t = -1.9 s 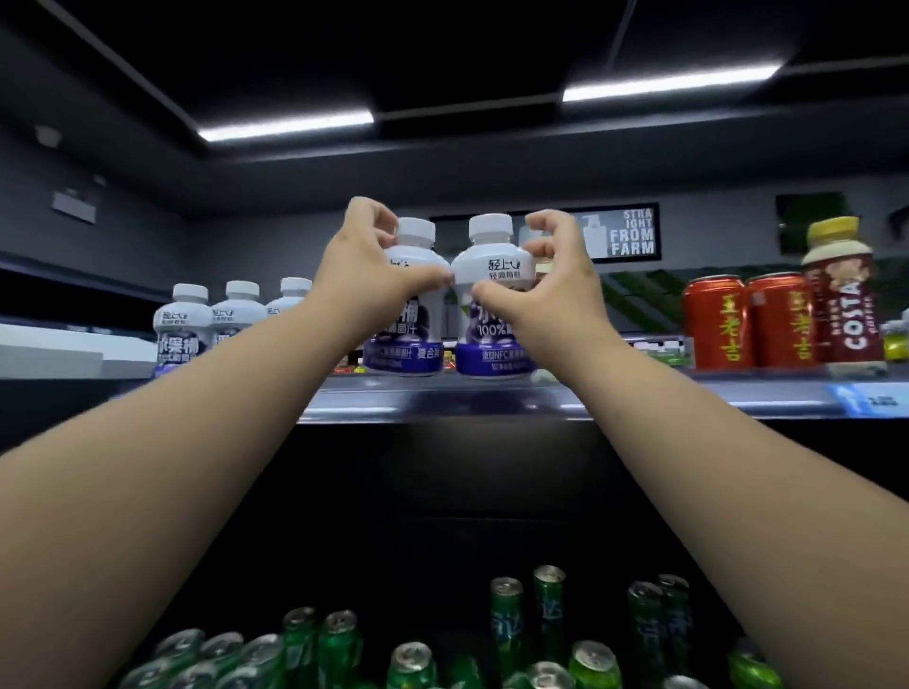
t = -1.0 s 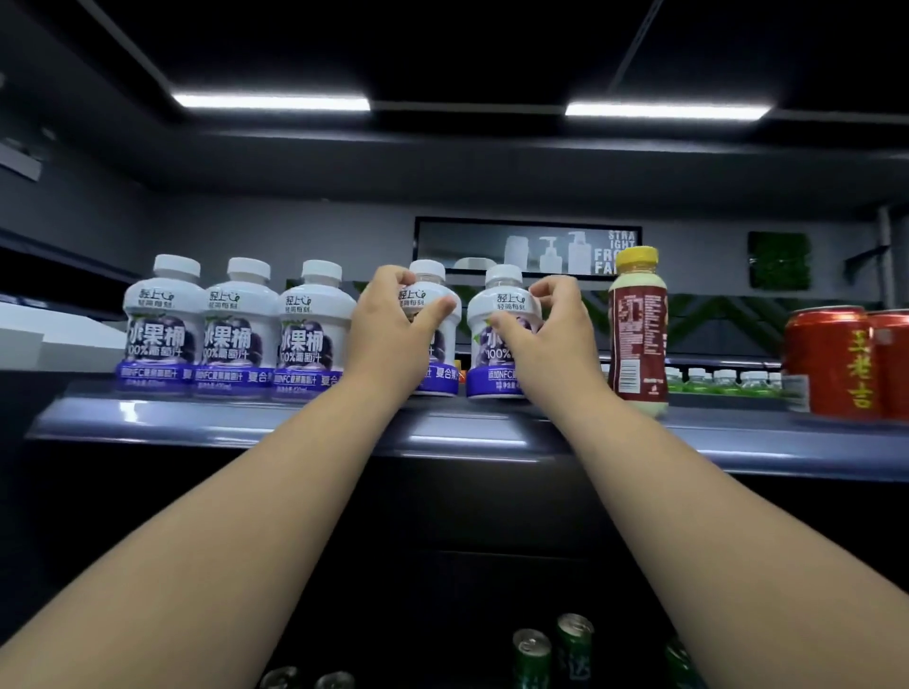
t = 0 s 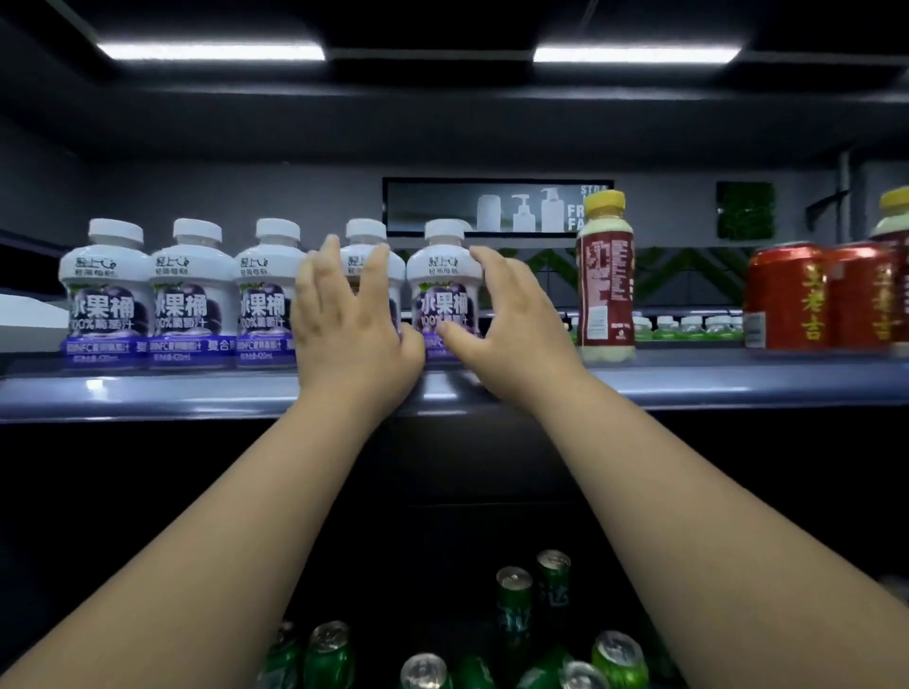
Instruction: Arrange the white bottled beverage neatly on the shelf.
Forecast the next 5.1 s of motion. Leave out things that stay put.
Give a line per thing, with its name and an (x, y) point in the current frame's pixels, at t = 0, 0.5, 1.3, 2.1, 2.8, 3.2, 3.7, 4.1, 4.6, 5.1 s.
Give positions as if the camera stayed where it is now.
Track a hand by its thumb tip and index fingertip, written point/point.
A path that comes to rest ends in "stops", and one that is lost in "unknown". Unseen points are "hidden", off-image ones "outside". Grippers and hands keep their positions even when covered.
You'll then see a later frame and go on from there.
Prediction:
white juice bottle with purple label: hidden outside outside (901, 585) (754, 583) (556, 418) (526, 382) (514, 364) (516, 379) (342, 395)
white juice bottle with purple label: hidden outside outside outside (881, 569) (783, 376) (790, 270) (701, 268) (671, 289) (674, 288)
left hand: (410, 326)/(377, 246) (743, 628)/(732, 559) (905, 650)/(881, 616) outside/(888, 546) (801, 590)/(735, 488) (633, 396)/(538, 313) (619, 355)/(517, 285) (614, 331)/(505, 268) (607, 357)/(516, 288) (413, 363)/(343, 297)
right hand: (439, 320)/(471, 241) (766, 628)/(757, 571) outside outside (904, 607)/(828, 480) (779, 390)/(766, 292) (758, 261)/(797, 210) (675, 261)/(713, 218) (653, 290)/(690, 260) (416, 388)/(406, 310)

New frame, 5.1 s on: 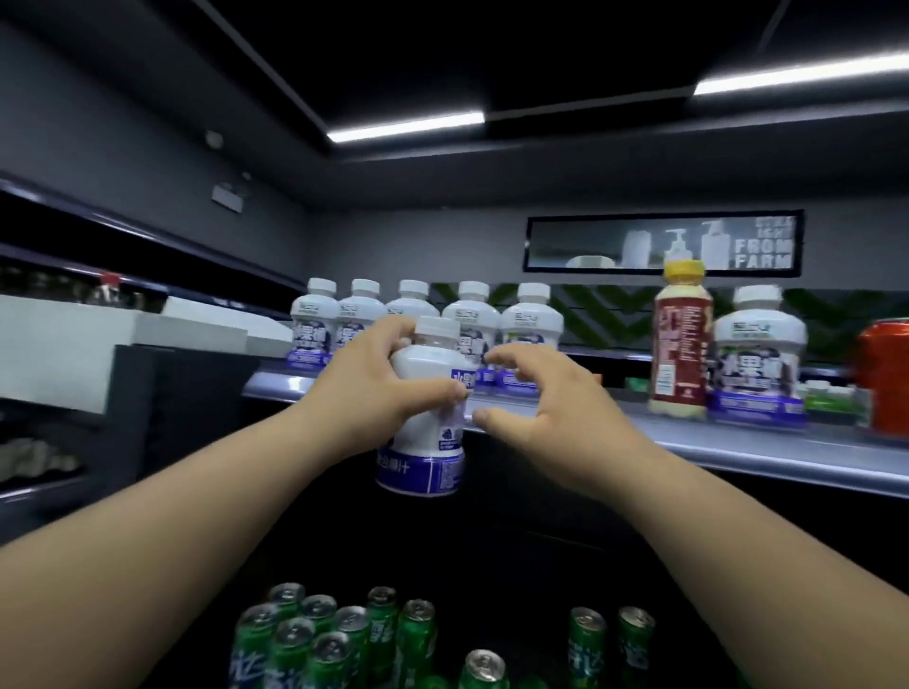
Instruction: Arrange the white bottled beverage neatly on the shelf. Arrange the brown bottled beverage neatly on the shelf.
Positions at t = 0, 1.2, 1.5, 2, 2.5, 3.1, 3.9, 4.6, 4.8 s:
white juice bottle with purple label: (428, 408) (620, 322) (608, 324) (587, 345) (585, 342) (585, 342) (585, 342) hidden hidden
white juice bottle with purple label: (758, 357) (758, 357) (758, 357) (758, 357) (758, 357) (753, 353) (671, 352) stops
brown Costa coffee bottle: (682, 340) (682, 340) (682, 340) (682, 340) (682, 340) (679, 301) (897, 375) outside outside
left hand: (467, 393)/(437, 345) (540, 384)/(552, 344) (527, 385)/(533, 367) (523, 381)/(531, 357) (667, 390)/(671, 339) (706, 346)/(647, 275) outside/(841, 305) outside outside
right hand: (472, 410)/(478, 356) (569, 348)/(633, 305) (565, 345)/(625, 313) (570, 360)/(616, 316) (733, 380)/(764, 334) (739, 378)/(808, 318) (884, 410)/(883, 383) outside outside

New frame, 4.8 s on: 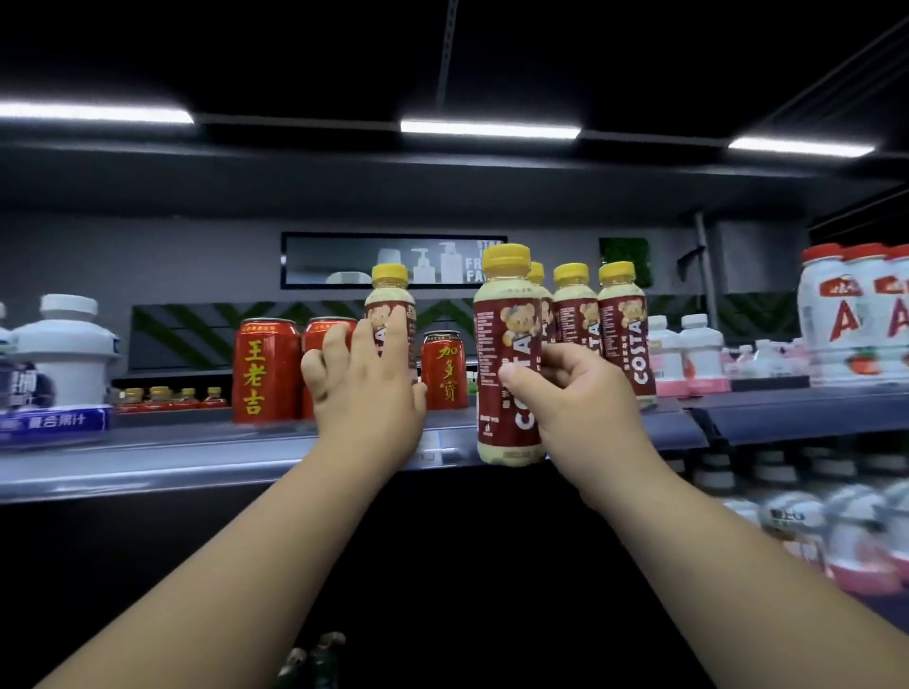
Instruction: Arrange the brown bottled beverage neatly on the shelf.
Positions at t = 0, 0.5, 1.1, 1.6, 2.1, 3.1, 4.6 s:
brown Costa coffee bottle: (510, 355) (493, 355) (622, 338) (691, 323) (678, 335) (691, 330) (779, 291)
brown Costa coffee bottle: (391, 324) (409, 333) (483, 341) (477, 342) (466, 341) (482, 336) (559, 338)
brown Costa coffee bottle: (538, 298) (538, 298) (534, 339) (530, 341) (525, 341) (540, 337) (619, 339)
brown Costa coffee bottle: (575, 313) (575, 313) (569, 332) (578, 341) (567, 340) (575, 337) (659, 337)
brown Costa coffee bottle: (625, 330) (625, 330) (632, 299) (616, 339) (604, 337) (609, 333) (692, 336)
left hand: (424, 374)/(392, 302) (440, 384)/(416, 303) (503, 371)/(448, 286) (509, 365)/(458, 298) (504, 368)/(459, 310) (526, 367)/(477, 324) (600, 351)/(542, 304)
right hand: (497, 361)/(508, 352) (486, 360)/(502, 361) (614, 350)/(617, 332) (682, 330)/(692, 328) (667, 357)/(678, 351) (690, 349)/(698, 337) (738, 340)/(750, 323)

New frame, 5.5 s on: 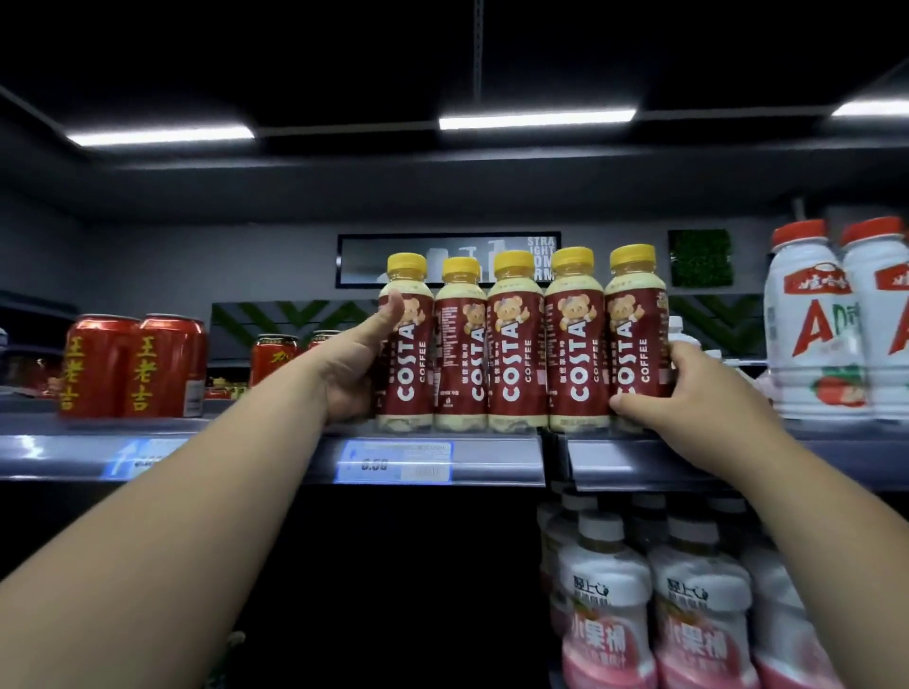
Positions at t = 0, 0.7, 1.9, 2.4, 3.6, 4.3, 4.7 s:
left hand: (427, 300)/(438, 339) (453, 387)/(428, 344) (471, 395)/(435, 300) (467, 395)/(432, 306) (466, 395)/(429, 310) (299, 476)/(297, 395) outside
right hand: (606, 399)/(638, 367) (609, 398)/(639, 364) (623, 389)/(642, 342) (612, 384)/(654, 326) (610, 386)/(652, 320) (457, 448)/(474, 353) (149, 514)/(202, 422)

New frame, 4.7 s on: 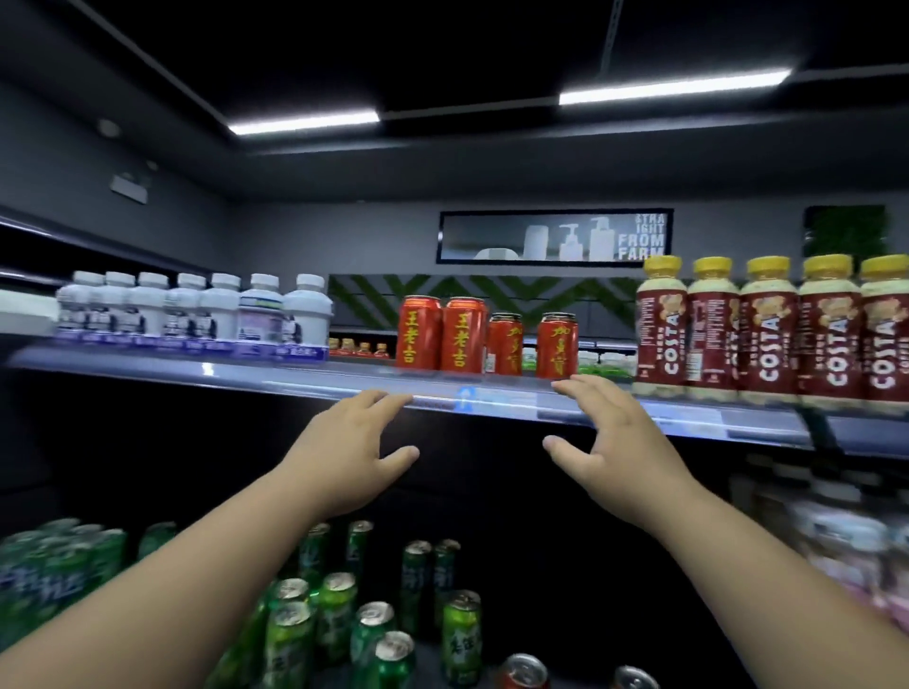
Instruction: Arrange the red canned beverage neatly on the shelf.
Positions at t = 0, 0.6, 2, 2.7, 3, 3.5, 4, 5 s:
red herbal tea can: (523, 673) (523, 673) (462, 568) (373, 314) (383, 333) (386, 333) (383, 332) (377, 334)
red herbal tea can: (633, 679) (633, 679) (537, 579) (532, 327) (523, 341) (526, 340) (522, 339) (515, 339)
left hand: (417, 446)/(411, 389) (409, 669)/(424, 592) (480, 584)/(464, 527) (385, 298)/(361, 272) (387, 315)/(370, 299) (396, 332)/(369, 298) (389, 329)/(363, 297) (542, 677)/(548, 623)
right hand: (546, 433)/(553, 378) (513, 681)/(539, 617) (515, 579)/(552, 529) (496, 295)/(536, 277) (492, 313)/(535, 294) (490, 338)/(532, 305) (488, 335)/(531, 299) outside/(641, 647)

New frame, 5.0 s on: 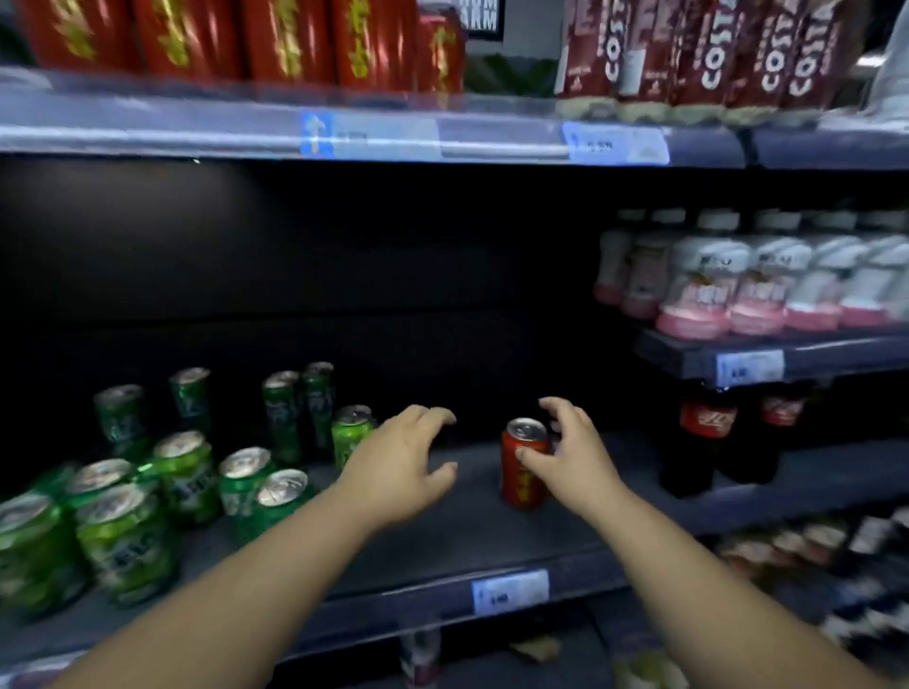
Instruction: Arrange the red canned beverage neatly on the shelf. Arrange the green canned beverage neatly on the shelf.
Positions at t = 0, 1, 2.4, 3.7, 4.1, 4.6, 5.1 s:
red herbal tea can: (524, 463) (540, 28) outside hidden hidden hidden hidden
lime green soda can: hidden hidden hidden (116, 544) (117, 547) (126, 440) (501, 451)
lime green soda can: hidden hidden hidden (146, 484) (173, 468) (218, 397) (557, 438)
left hand: (461, 458)/(458, 410) (359, 102)/(351, 24) (296, 306)/(303, 224) (108, 569)/(111, 511) (126, 547)/(144, 484) (160, 431)/(161, 364) (513, 457)/(512, 399)
right hand: (517, 453)/(537, 403) (505, 107)/(532, 8) (321, 271)/(338, 173) (163, 506)/(166, 443) (170, 482)/(161, 421) (216, 411)/(216, 335) (558, 454)/(542, 385)

